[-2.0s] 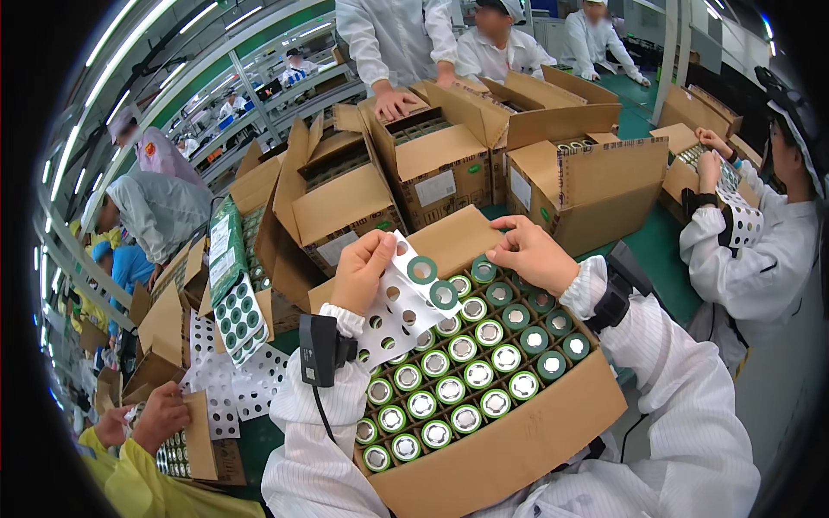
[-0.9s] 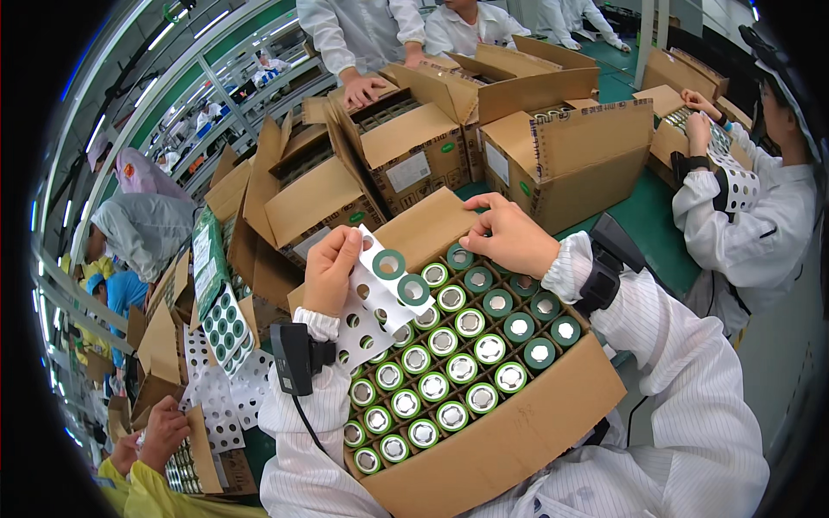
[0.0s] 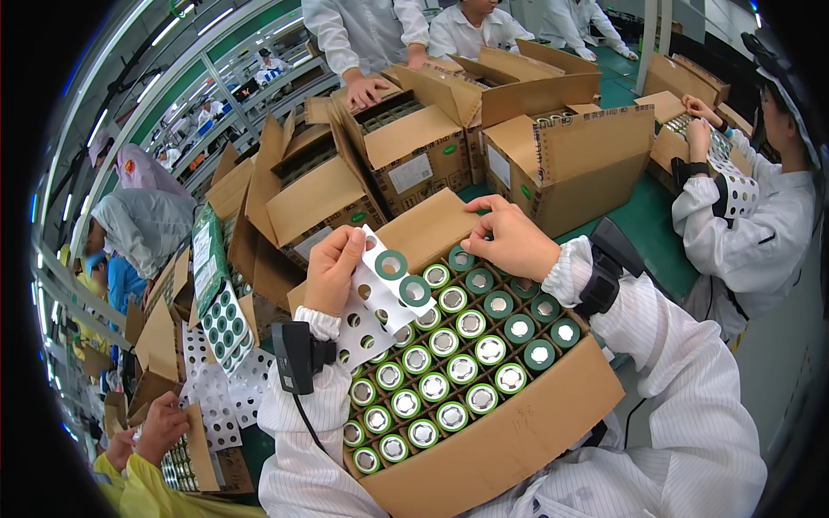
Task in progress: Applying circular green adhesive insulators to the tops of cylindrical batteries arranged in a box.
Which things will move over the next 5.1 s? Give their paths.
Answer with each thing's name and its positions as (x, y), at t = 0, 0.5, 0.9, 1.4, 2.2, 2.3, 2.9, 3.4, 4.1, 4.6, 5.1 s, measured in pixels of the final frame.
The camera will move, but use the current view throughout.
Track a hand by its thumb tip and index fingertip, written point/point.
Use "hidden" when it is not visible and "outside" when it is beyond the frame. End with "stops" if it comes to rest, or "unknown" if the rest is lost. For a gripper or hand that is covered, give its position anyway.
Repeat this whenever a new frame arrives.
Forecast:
green insulator ring: (391, 265) (394, 265) (394, 265) (401, 260) (410, 258) (413, 257) (408, 259) (406, 260) (405, 262) (442, 242) (441, 270)
green insulator ring: (414, 291) (418, 291) (418, 291) (424, 286) (433, 283) (436, 283) (432, 285) (429, 286) (430, 287) (416, 282) (412, 286)
left hand: (357, 233)/(368, 250) (361, 232)/(372, 250) (361, 233)/(371, 250) (367, 231)/(376, 247) (373, 229)/(387, 244) (375, 230)/(388, 243) (374, 232)/(384, 246) (371, 231)/(383, 245) (374, 233)/(385, 246) (360, 229)/(374, 244) (353, 230)/(368, 245)
right hand: (467, 248)/(482, 249) (468, 248)/(482, 253) (470, 248)/(476, 246) (473, 242)/(483, 222) (482, 259)/(456, 227) (481, 252)/(458, 225) (471, 261)/(458, 236) (463, 261)/(456, 240) (403, 251)/(413, 251) (436, 230)/(448, 236) (438, 264)/(451, 260)

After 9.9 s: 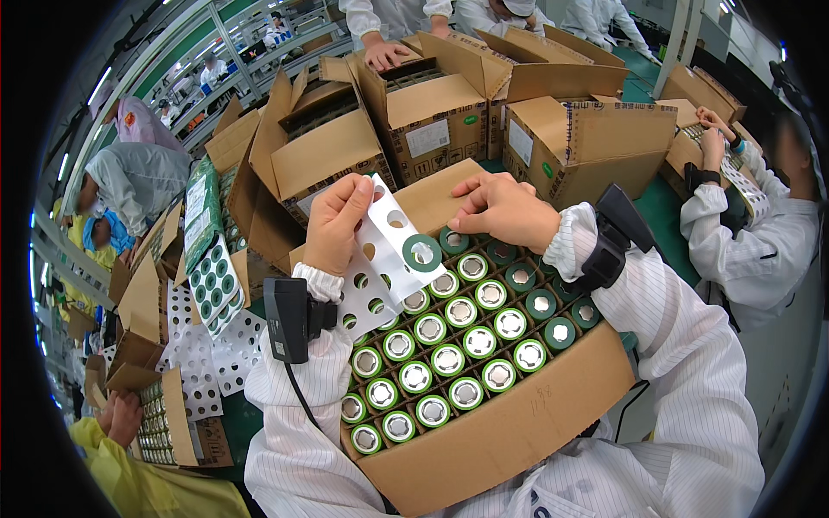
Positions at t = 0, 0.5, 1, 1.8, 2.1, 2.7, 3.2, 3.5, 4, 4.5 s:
right hand: (455, 229)/(466, 228) (456, 228)/(467, 229) (455, 230)/(467, 229) (454, 234)/(464, 233) (458, 232)/(463, 230) (459, 236)/(466, 235) (450, 242)/(464, 238) (449, 220)/(465, 220) (444, 239)/(458, 239) (449, 245)/(457, 234)

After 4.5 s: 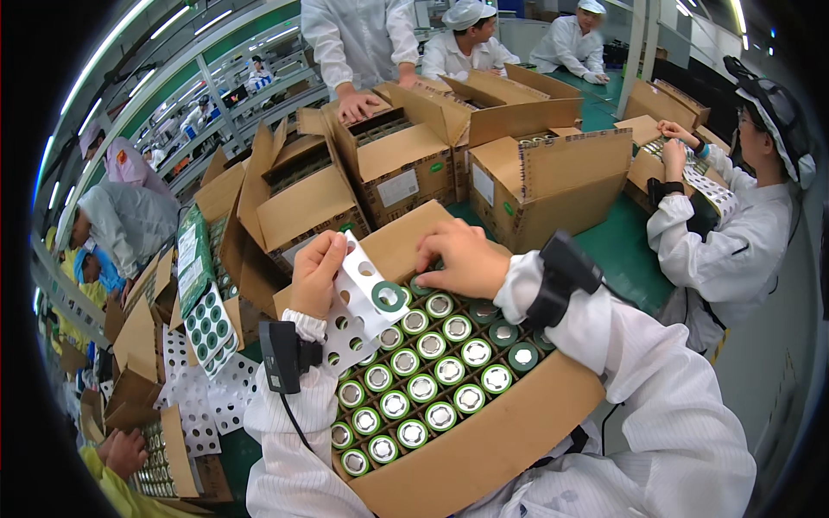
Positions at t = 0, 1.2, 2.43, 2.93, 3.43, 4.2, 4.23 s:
white perforated backing sheet: (359, 304) (370, 297) hidden (369, 301) (368, 300) (159, 355) (160, 365)
green insulator ring: (389, 297) (443, 275) (444, 303) (444, 304) (447, 300) (453, 294) (453, 294)
right hand: (421, 286)/(427, 276) (437, 265)/(449, 270) (444, 292)/(456, 290) (445, 295)/(457, 292) (441, 320)/(447, 302) (540, 304)/(517, 272) (545, 305)/(524, 274)

